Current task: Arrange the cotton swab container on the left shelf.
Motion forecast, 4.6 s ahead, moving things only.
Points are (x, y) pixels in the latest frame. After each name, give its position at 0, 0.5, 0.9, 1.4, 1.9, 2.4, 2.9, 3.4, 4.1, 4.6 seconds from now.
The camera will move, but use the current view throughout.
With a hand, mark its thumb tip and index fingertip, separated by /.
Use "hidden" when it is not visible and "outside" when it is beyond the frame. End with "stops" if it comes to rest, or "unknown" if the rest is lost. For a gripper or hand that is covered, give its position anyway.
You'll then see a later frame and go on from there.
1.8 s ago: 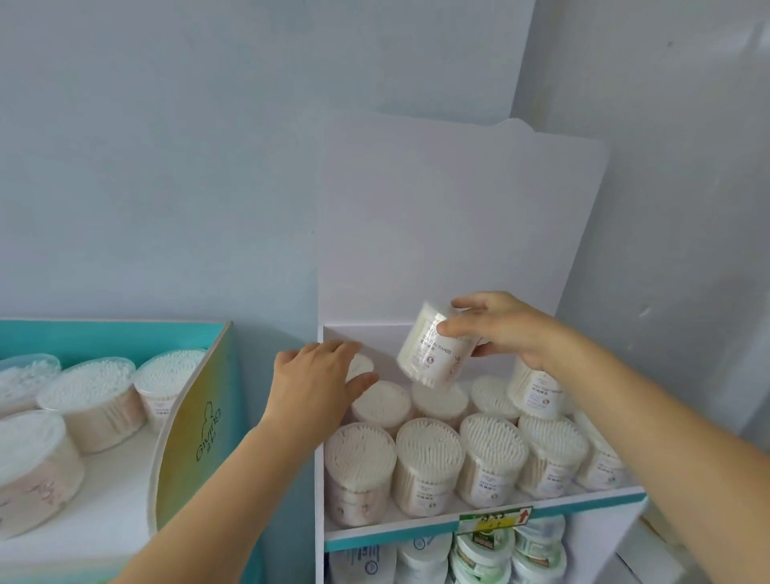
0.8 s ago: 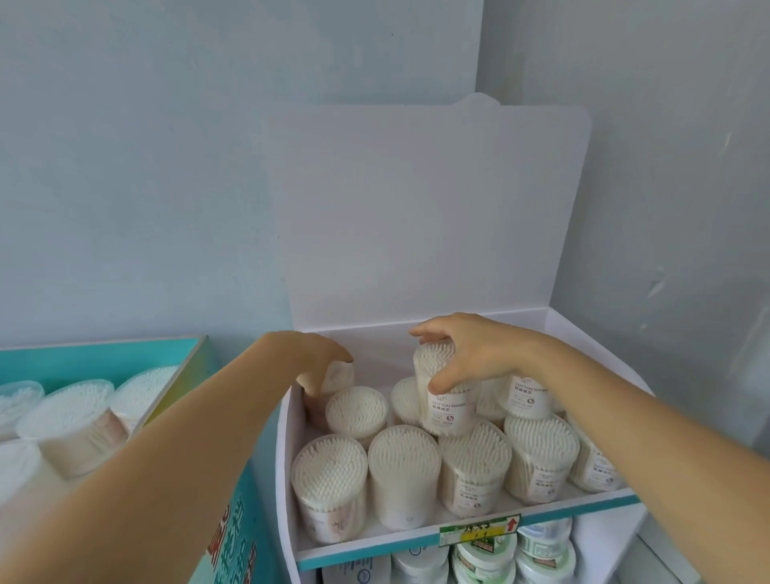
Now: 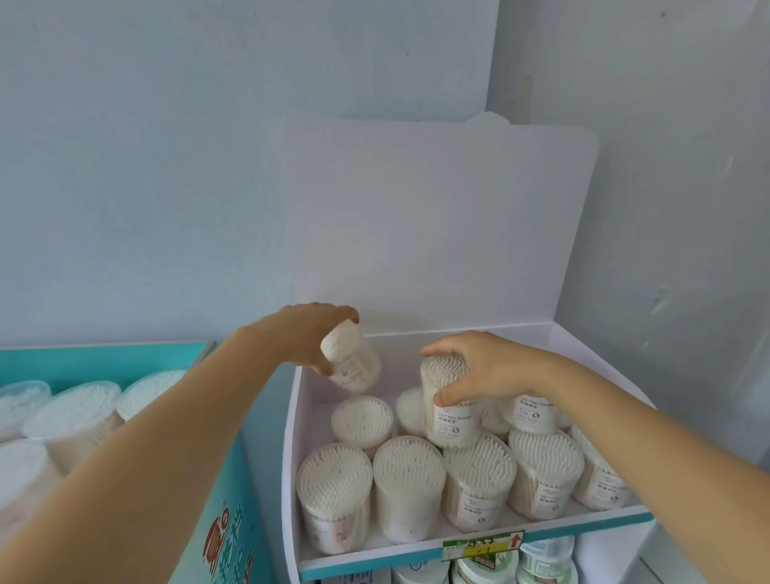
cotton swab tub with white label: (351, 358) (372, 299) (369, 358) (377, 406) (377, 404) (383, 411) (393, 399) stops
wide round cotton swab tub: (22, 482) (22, 482) (22, 482) (22, 482) (22, 482) (22, 482) (22, 482) (22, 482) outside outside
left hand: (332, 372)/(357, 318) (358, 337)/(336, 278) (381, 406)/(359, 311) (382, 412)/(369, 347) (367, 402)/(367, 365) (368, 393)/(358, 354) (173, 495)/(177, 474) outside outside outside
right hand: (431, 399)/(415, 345) (400, 315)/(417, 272) (359, 368)/(373, 296) (400, 410)/(363, 337) (379, 406)/(368, 336) (368, 391)/(366, 314) (239, 440)/(232, 379) outside outside outside

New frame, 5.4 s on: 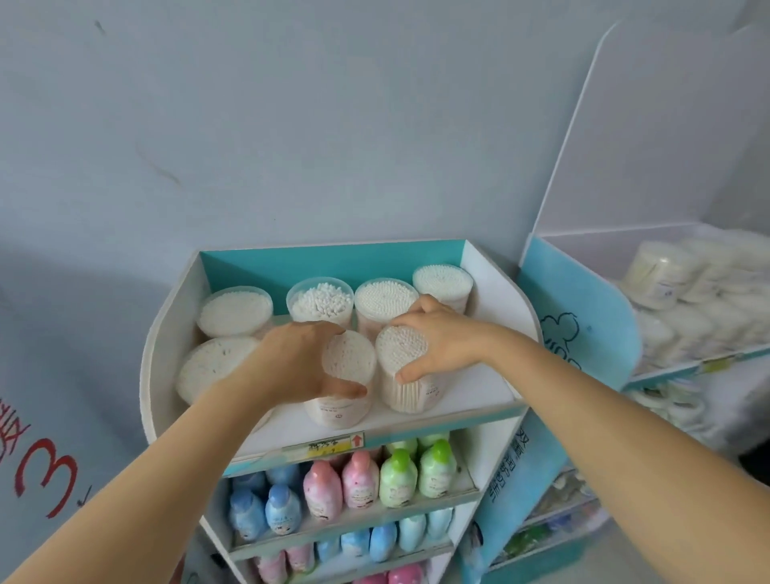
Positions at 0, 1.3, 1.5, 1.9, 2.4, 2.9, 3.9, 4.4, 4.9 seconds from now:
wide round cotton swab tub: (409, 367) (479, 375) stops
wide round cotton swab tub: (342, 379) (412, 377) stops
wide round cotton swab tub: (217, 376) (217, 376) (233, 389) (234, 389) (231, 390) (224, 391) (242, 399) stops
clear tub of loosely packed swabs: (320, 305) (320, 305) (320, 305) (320, 305) (320, 319) (312, 389) (321, 393) stops
left hand: (370, 391)/(348, 321) (303, 337)/(291, 295) (263, 386)/(246, 323) (252, 413)/(262, 326) (241, 415)/(263, 330) (248, 410)/(261, 334) (303, 387)/(296, 317) (363, 311)/(344, 271) (419, 321)/(390, 260)
right hand: (393, 379)/(386, 318) (354, 343)/(338, 289) (337, 374)/(319, 320) (357, 372)/(340, 332) (329, 341)/(294, 278) (296, 384)/(265, 322) (330, 322)/(330, 266) (414, 310)/(427, 260) (419, 301)/(437, 271)

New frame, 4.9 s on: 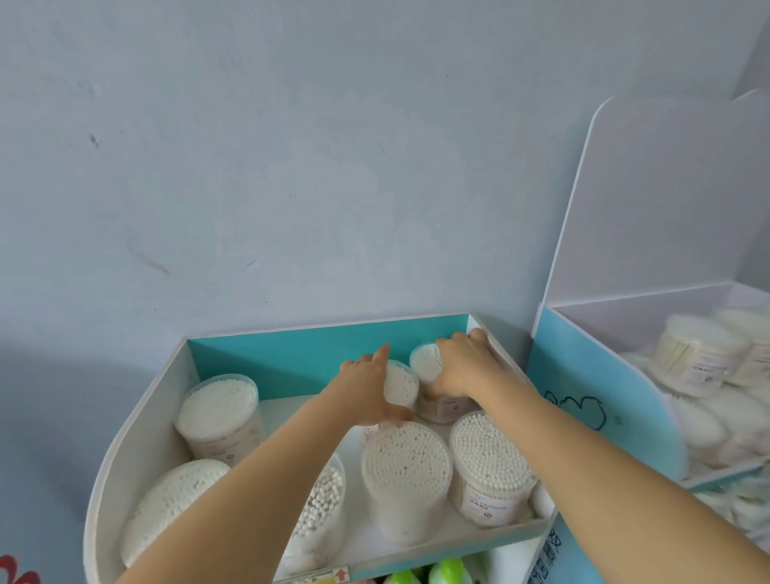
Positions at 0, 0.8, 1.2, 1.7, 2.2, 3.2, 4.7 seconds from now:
cotton swab tub with pink print: (392, 395) (336, 428) (342, 484) (349, 494) (347, 476) (330, 470) (348, 466)
wide round cotton swab tub: (439, 383) (468, 378) (469, 449) (463, 446) (458, 447) (432, 445) (432, 445)
cotton swab tub with pink print: (220, 418) (220, 418) (220, 418) (220, 418) (220, 418) (210, 436) (196, 398)
left hand: (416, 414)/(386, 340) (391, 384)/(341, 297) (386, 417)/(332, 356) (378, 459)/(370, 365) (387, 439)/(355, 365) (214, 406)/(223, 387) (130, 465)/(147, 370)
right hand: (418, 386)/(438, 348) (453, 378)/(471, 295) (442, 444)/(440, 336) (411, 439)/(429, 334) (420, 463)/(424, 348) (332, 493)/(297, 381) (100, 369)/(205, 327)

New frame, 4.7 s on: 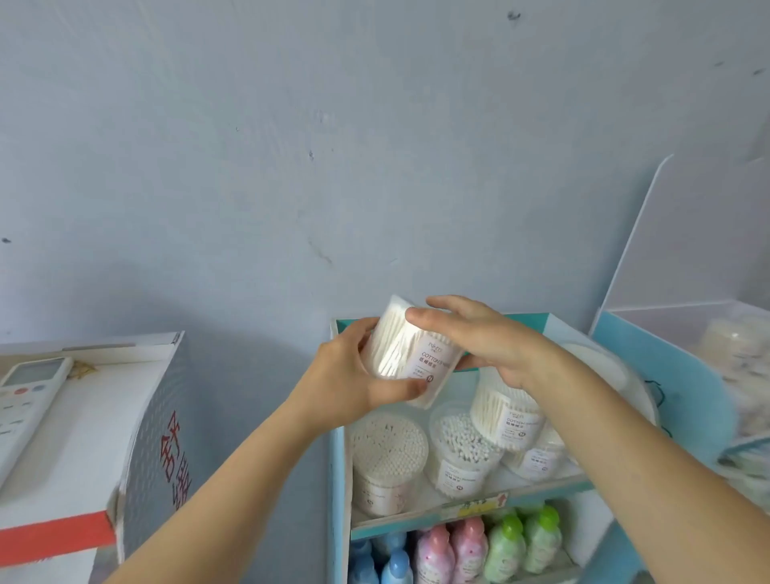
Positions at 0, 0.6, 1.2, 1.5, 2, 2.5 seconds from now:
cotton swab tub with pink print: (413, 353) (421, 388) (408, 413) (410, 412) (409, 408) (406, 407)
left hand: (424, 384)/(398, 326) (447, 420)/(402, 323) (451, 438)/(417, 333) (466, 427)/(416, 340) (458, 421)/(425, 338) (477, 415)/(431, 344)
right hand: (403, 316)/(418, 300) (416, 403)/(414, 307) (440, 434)/(408, 330) (461, 419)/(421, 323) (509, 405)/(484, 330) (527, 403)/(503, 330)

